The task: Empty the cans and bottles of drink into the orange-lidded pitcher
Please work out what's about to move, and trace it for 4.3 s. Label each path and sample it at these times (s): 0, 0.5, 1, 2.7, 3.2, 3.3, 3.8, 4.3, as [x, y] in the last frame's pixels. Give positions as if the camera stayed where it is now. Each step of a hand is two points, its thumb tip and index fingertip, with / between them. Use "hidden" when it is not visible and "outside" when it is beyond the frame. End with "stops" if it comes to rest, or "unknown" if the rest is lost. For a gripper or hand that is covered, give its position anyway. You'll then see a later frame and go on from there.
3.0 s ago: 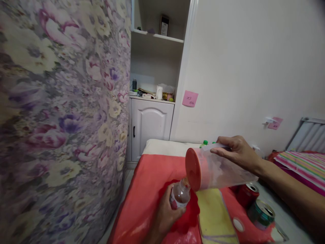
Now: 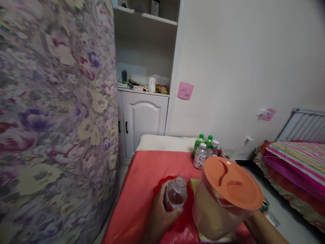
small clear plastic bottle: [176, 194] [175, 193] [174, 191] hidden [175, 186] [175, 186] [166, 181] [171, 187]
white bottle cap: [233, 215] [233, 215] [233, 215] [233, 215] [233, 215] [232, 211] [233, 211] [240, 226]

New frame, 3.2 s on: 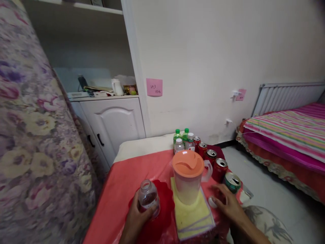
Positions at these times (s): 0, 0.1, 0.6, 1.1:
small clear plastic bottle: [149, 197] [148, 197] [136, 196] [141, 202]
white bottle cap: [212, 202] [212, 201] [213, 201] [216, 218]
left hand: [155, 202]/[147, 189] [154, 203]/[148, 189] [141, 201]/[134, 190] [146, 208]/[140, 193]
right hand: [212, 197]/[209, 188] [213, 203]/[209, 194] [212, 206]/[210, 202] [210, 210]/[213, 218]

